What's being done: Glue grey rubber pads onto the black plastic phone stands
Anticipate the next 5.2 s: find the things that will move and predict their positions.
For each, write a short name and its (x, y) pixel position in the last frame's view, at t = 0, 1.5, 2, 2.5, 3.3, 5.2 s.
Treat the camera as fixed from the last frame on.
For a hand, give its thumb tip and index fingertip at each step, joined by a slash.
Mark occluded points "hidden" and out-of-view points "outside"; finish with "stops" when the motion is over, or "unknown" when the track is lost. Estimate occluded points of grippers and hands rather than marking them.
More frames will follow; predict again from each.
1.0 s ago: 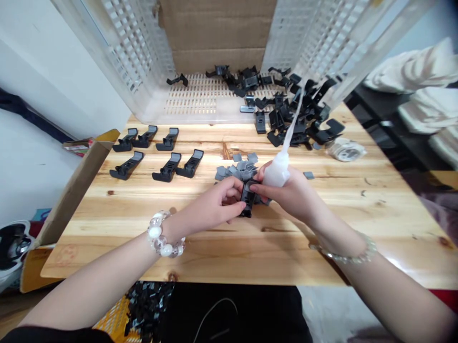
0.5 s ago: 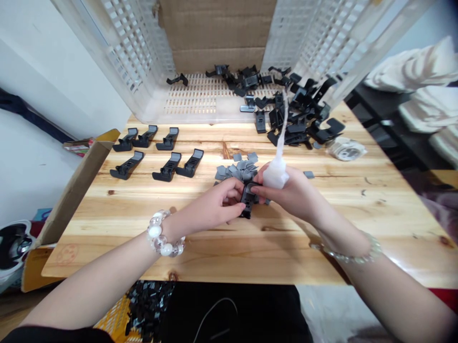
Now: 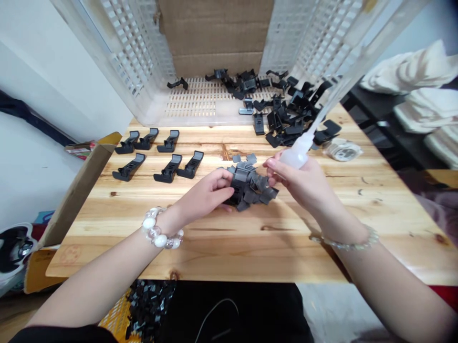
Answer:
white glue bottle with long nozzle: (296, 155) hidden hidden (291, 153) (287, 153) (300, 149)
black plastic phone stand: (238, 188) (148, 163) (138, 172) stops
black plastic phone stand: (190, 167) (190, 167) (190, 167) (190, 167) (192, 161) (186, 141)
left hand: (238, 191)/(237, 185) (153, 166)/(150, 158) (184, 177)/(177, 161) (194, 177)/(196, 162) (196, 165)/(189, 164) (188, 163)/(184, 160)

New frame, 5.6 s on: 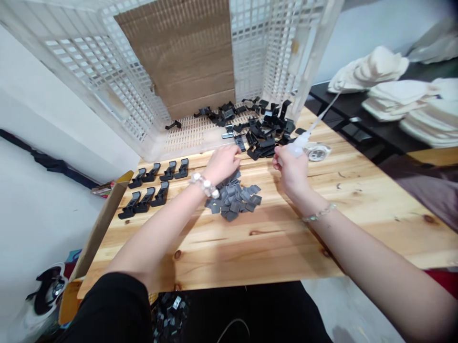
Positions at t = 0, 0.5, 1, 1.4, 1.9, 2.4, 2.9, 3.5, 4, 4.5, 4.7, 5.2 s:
white glue bottle with long nozzle: (297, 147) (298, 146) (256, 168) (254, 170) (255, 175) (254, 171) (249, 174) (245, 183) (246, 182) (239, 188) stops
black plastic phone stand: hidden (259, 145) (227, 190) (217, 192) (213, 191) (211, 195) (216, 193) (214, 204) (215, 201) (221, 207) stops
grey rubber pad: hidden hidden hidden hidden hidden hidden (233, 192) (229, 203) (230, 201) (220, 205) (219, 209) hidden
left hand: (242, 160)/(242, 157) (262, 148)/(254, 150) (227, 199)/(226, 191) (216, 191)/(223, 194) (208, 188)/(225, 192) (217, 191)/(215, 197) (219, 197)/(219, 194) (228, 209)/(228, 207) (223, 210)/(230, 197) (231, 217)/(228, 192) (233, 220)/(230, 194) (223, 200)/(231, 194)
right hand: (276, 145)/(283, 151) (276, 147)/(283, 153) (237, 175)/(245, 179) (238, 187)/(244, 182) (244, 190)/(249, 185) (235, 188)/(244, 181) (234, 191)/(242, 184) (229, 202)/(234, 192) (231, 200)/(235, 191) (223, 209)/(230, 198) (222, 211)/(229, 201) (220, 203)/(228, 192)

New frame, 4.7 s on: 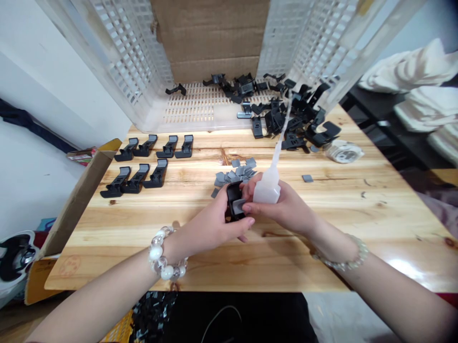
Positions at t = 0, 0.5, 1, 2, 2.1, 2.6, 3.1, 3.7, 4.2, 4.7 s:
white glue bottle with long nozzle: (267, 188) (265, 184) (281, 159) (323, 146) (326, 143) (337, 135) (336, 102) (277, 102) (275, 117) (278, 118)
black plastic phone stand: (235, 201) (235, 200) (228, 192) (224, 189) (226, 192) (232, 198) stops
left hand: (254, 221)/(248, 188) (244, 195)/(250, 188) (238, 190)/(241, 184) (233, 189)/(241, 183) (234, 191)/(242, 186) (240, 198)/(247, 193) (241, 196)/(244, 194) (239, 198)/(247, 194) (241, 202)/(247, 195) (242, 202)/(247, 195)
right hand: (243, 210)/(252, 197) (243, 200)/(251, 186) (276, 157)/(277, 157) (303, 151)/(315, 144) (306, 150)/(316, 143) (321, 136)/(327, 143) (327, 93)/(333, 122) (243, 123)/(263, 114) (238, 138)/(254, 121) (239, 134)/(250, 120)

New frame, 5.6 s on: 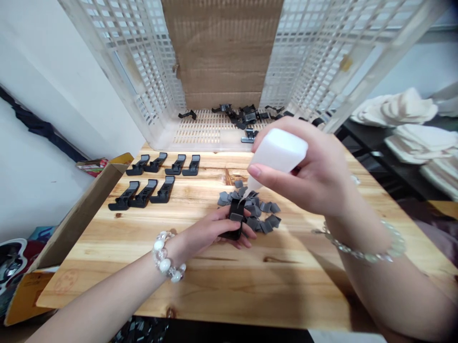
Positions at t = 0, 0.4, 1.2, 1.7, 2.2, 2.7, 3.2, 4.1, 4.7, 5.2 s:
white glue bottle with long nozzle: (276, 156) (276, 156) (277, 156) (281, 153) (272, 157) (271, 158) (270, 158) (283, 151) (283, 155) (347, 122)
left hand: (244, 223)/(249, 216) (244, 223)/(250, 217) (245, 223)/(249, 216) (243, 223)/(249, 218) (243, 221)/(249, 218) (242, 222)/(249, 220) (242, 221)/(249, 219) (242, 220)/(247, 214) (244, 223)/(249, 215) (237, 214)/(247, 210)
right hand: (246, 165)/(254, 155) (243, 169)/(253, 155) (245, 169)/(255, 154) (246, 168)/(255, 149) (242, 169)/(254, 155) (241, 167)/(253, 155) (239, 170)/(252, 157) (252, 164)/(261, 152) (251, 167)/(263, 153) (338, 130)/(350, 120)

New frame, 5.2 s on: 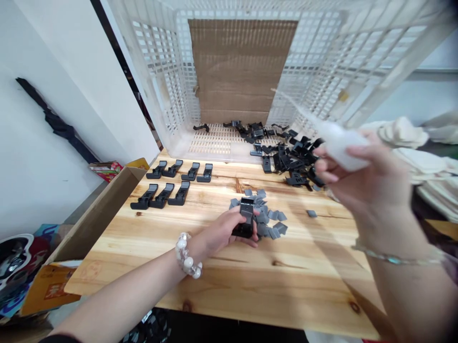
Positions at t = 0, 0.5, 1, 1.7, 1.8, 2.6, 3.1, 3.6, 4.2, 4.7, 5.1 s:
white glue bottle with long nozzle: (345, 147) (289, 208) (293, 215) (296, 211) (291, 213) (288, 218) (288, 214) (289, 213) (285, 212) (280, 214) (277, 216)
black plastic phone stand: (245, 218) (255, 215) (260, 218) (261, 224) (262, 225) (263, 228) (263, 227) (264, 228) (262, 230) (257, 239) (253, 242)
grey rubber pad: hidden (265, 208) (268, 212) (268, 213) (265, 214) (263, 216) (263, 216) (263, 217) (262, 219) hidden hidden
left hand: (250, 218)/(259, 215) (262, 222)/(265, 217) (263, 225)/(267, 219) (263, 227)/(264, 224) (263, 228)/(264, 226) (266, 230)/(265, 227) (266, 230)/(266, 226) (264, 234)/(268, 227) (263, 231)/(266, 225) (265, 227)/(263, 229) (264, 226)/(260, 232)
right hand: (338, 152)/(347, 145) (272, 215)/(274, 209) (267, 218)/(276, 219) (271, 213)/(276, 212) (269, 215)/(274, 214) (267, 216)/(271, 216) (265, 216)/(274, 212) (265, 217)/(274, 213) (266, 217)/(270, 215) (262, 218)/(265, 221) (261, 221)/(266, 223)

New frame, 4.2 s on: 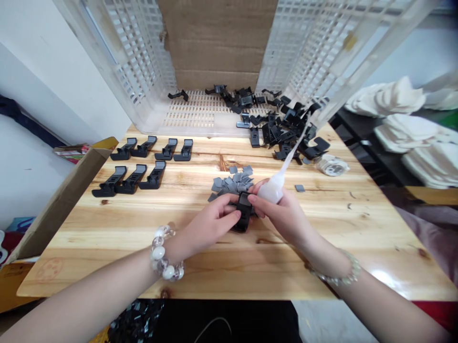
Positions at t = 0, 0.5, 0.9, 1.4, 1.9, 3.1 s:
white glue bottle with long nozzle: (271, 190) (266, 191) (262, 194) (271, 188) (273, 184) (283, 165)
black plastic phone stand: (243, 212) (237, 223) (232, 226) (226, 217) (187, 172) (174, 175)
grey rubber pad: (244, 199) hidden hidden hidden (189, 166) (178, 166)
left hand: (246, 212)/(250, 204) (248, 207)/(247, 209) (247, 206)/(244, 212) (239, 197)/(236, 204) (195, 170)/(187, 148) (221, 187)/(221, 175)
right hand: (249, 196)/(254, 194) (245, 198)/(249, 200) (243, 202)/(250, 203) (251, 192)/(256, 195) (252, 190)/(257, 192) (266, 170)/(273, 172)

